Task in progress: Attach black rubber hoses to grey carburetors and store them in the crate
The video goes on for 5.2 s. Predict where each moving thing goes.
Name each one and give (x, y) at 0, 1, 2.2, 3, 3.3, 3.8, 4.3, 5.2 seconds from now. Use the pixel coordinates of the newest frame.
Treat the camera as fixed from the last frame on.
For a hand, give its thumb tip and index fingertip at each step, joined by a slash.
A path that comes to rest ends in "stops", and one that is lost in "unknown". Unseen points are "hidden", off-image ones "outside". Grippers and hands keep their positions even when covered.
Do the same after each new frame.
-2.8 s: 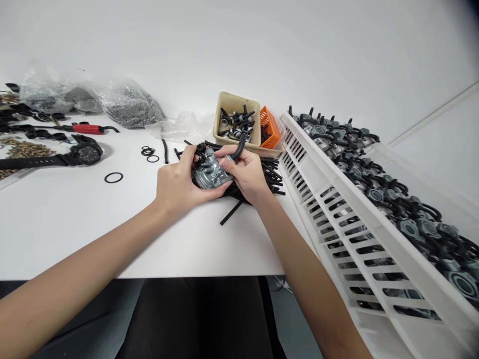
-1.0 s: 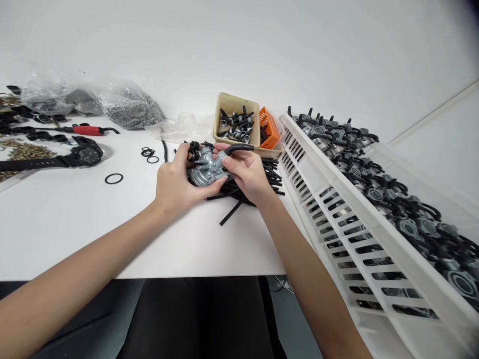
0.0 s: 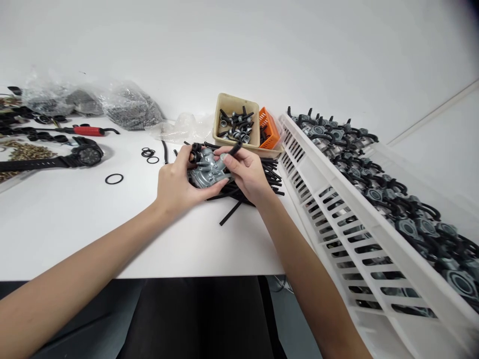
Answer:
right hand: (221, 158)/(217, 154) (225, 158)/(223, 152) (220, 163)/(216, 152) (217, 164)/(216, 152) (216, 164)/(213, 153) (223, 157)/(216, 153) (226, 159)/(218, 153) (221, 164)/(227, 157)

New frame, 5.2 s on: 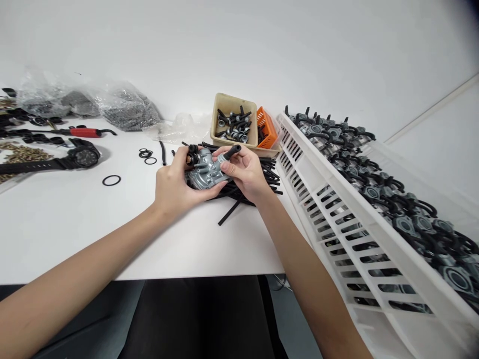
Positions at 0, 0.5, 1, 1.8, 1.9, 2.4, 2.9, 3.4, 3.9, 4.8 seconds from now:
grey carburetor with black elbow cap: (205, 170) (205, 170) (206, 172) (204, 169) (204, 169) (204, 170) (204, 169) (173, 145) (165, 135) (165, 141)
left hand: (223, 181)/(202, 156) (223, 182)/(202, 155) (225, 184)/(204, 156) (222, 181)/(203, 156) (223, 181)/(203, 156) (222, 182)/(201, 156) (221, 181)/(203, 156) (157, 124)/(170, 130) (143, 129)/(162, 122) (150, 128)/(168, 127)
right hand: (217, 164)/(224, 157) (216, 166)/(215, 154) (211, 166)/(215, 158) (223, 160)/(214, 155) (222, 160)/(214, 155) (220, 162)/(214, 155) (219, 161)/(213, 154) (246, 150)/(243, 146) (246, 162)/(241, 160) (298, 130)/(300, 112)

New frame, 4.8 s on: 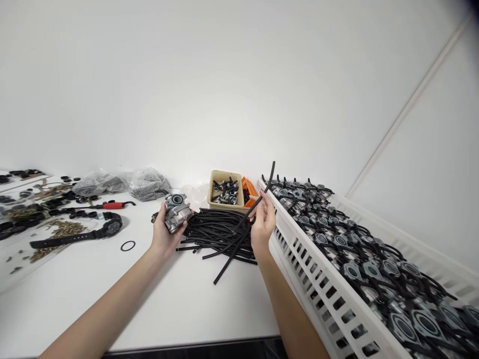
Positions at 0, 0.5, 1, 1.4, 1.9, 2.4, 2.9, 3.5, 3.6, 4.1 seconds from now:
grey carburetor with black elbow cap: (177, 212) (184, 215) (183, 214) (184, 215) (189, 216) stops
long black rubber hose: (261, 196) (253, 204) (252, 220) (262, 207) (260, 207) (257, 209) (241, 217) (225, 219) stops
left hand: (168, 205)/(180, 202) (178, 206)/(188, 204) (177, 205)/(188, 205) (178, 206)/(189, 206) (182, 208)/(190, 207) stops
right hand: (258, 203)/(259, 192) (247, 202)/(242, 211) (245, 205)/(239, 199) (246, 203)/(238, 212) (241, 205)/(233, 215) (235, 206)/(228, 214) (206, 224)/(208, 226) (207, 222)/(212, 228) (206, 222)/(212, 228) (203, 224)/(210, 229)

